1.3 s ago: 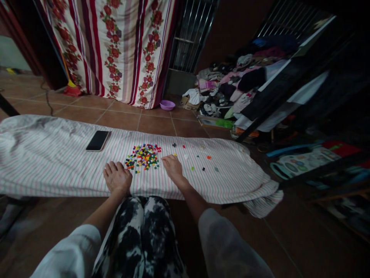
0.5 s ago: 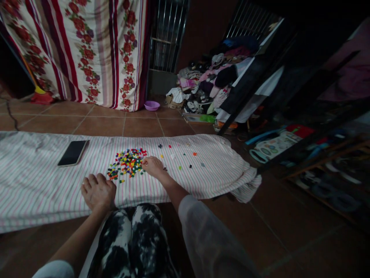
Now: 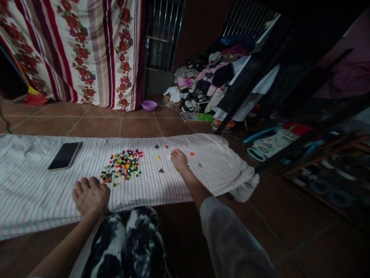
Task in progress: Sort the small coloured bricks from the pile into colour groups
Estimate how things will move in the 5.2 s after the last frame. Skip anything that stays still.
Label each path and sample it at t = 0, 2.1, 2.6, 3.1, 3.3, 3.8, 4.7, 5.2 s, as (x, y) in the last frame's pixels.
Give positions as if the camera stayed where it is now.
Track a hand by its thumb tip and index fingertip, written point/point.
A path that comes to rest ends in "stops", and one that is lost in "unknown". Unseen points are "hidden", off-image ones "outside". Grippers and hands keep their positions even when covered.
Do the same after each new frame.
small pink brick: hidden hidden hidden hidden hidden (137, 155) (167, 149) (177, 146)
right hand: (173, 156)/(171, 152) outside (89, 232)/(91, 230) (142, 158)/(140, 158) (141, 157)/(137, 157) (141, 157)/(138, 156) (169, 150)/(166, 148) (180, 148)/(177, 145)

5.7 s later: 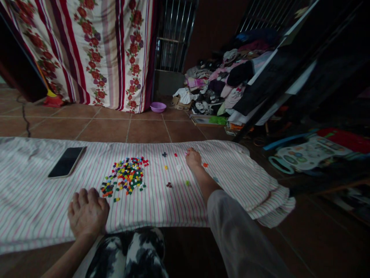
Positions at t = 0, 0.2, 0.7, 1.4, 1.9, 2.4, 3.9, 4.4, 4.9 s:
small grey brick: hidden hidden hidden hidden (140, 168) (145, 167) (216, 179) stops
right hand: (190, 156)/(187, 151) (190, 156)/(186, 151) (184, 154)/(182, 153) (149, 167)/(148, 171) (144, 169)/(140, 168) (148, 168)/(145, 166) (220, 181)/(214, 176) (220, 178)/(216, 176) (202, 170)/(202, 172)

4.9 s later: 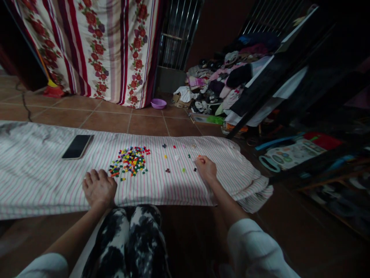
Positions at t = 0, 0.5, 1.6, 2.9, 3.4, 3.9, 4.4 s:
small dark green brick: hidden hidden (172, 156) (189, 155) stops
right hand: (197, 160)/(197, 161) (160, 165)/(158, 166) (175, 159)/(171, 156) (190, 154)/(187, 153) (162, 162)/(158, 161) (148, 169)/(144, 167) (149, 169)/(146, 168)

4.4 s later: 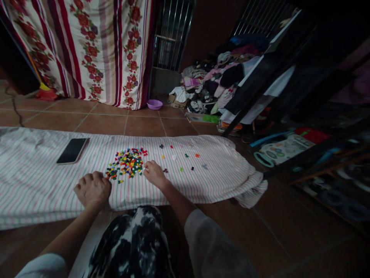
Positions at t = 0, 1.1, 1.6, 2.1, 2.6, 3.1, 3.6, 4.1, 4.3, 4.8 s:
small white brick: (144, 166) (174, 157) (177, 158) hidden hidden hidden hidden hidden hidden hidden
small dark green brick: hidden hidden hidden hidden hidden (140, 166) (142, 166) (166, 155) (181, 154) (186, 155)
right hand: (147, 170)/(144, 169) (175, 158)/(173, 157) (180, 159)/(178, 159) (178, 157)/(175, 155) (147, 168)/(142, 169) (143, 169)/(139, 168) (144, 168)/(141, 167) (170, 158)/(165, 156) (185, 156)/(180, 152) (188, 157)/(185, 155)

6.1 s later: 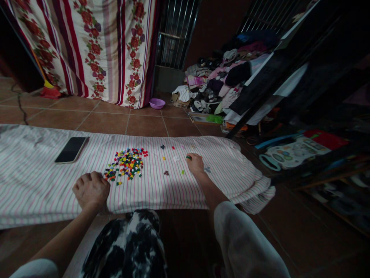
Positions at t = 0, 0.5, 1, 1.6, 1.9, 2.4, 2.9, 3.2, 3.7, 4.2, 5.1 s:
small pink brick: hidden hidden hidden hidden hidden hidden (125, 162) (135, 156) (180, 146) (184, 146) (185, 146)
right hand: (189, 159)/(186, 157) (190, 159)/(186, 156) (174, 155)/(171, 156) (139, 163)/(135, 164) (129, 167)/(126, 168) (125, 168)/(124, 167) (125, 166)/(125, 165) (137, 159)/(137, 159) (183, 148)/(179, 146) (187, 148)/(183, 145) (188, 148)/(184, 143)

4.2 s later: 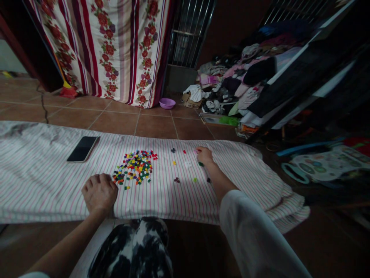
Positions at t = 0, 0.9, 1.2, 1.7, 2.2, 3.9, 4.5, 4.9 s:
small red brick: hidden hidden (156, 155) (156, 155) (158, 155) (186, 151) (185, 151) hidden
right hand: (200, 153)/(195, 149) (201, 153)/(197, 147) (187, 151)/(182, 148) (158, 162)/(153, 161) (159, 159)/(156, 158) (190, 154)/(185, 150) (188, 152)/(183, 149) (175, 152)/(170, 150)

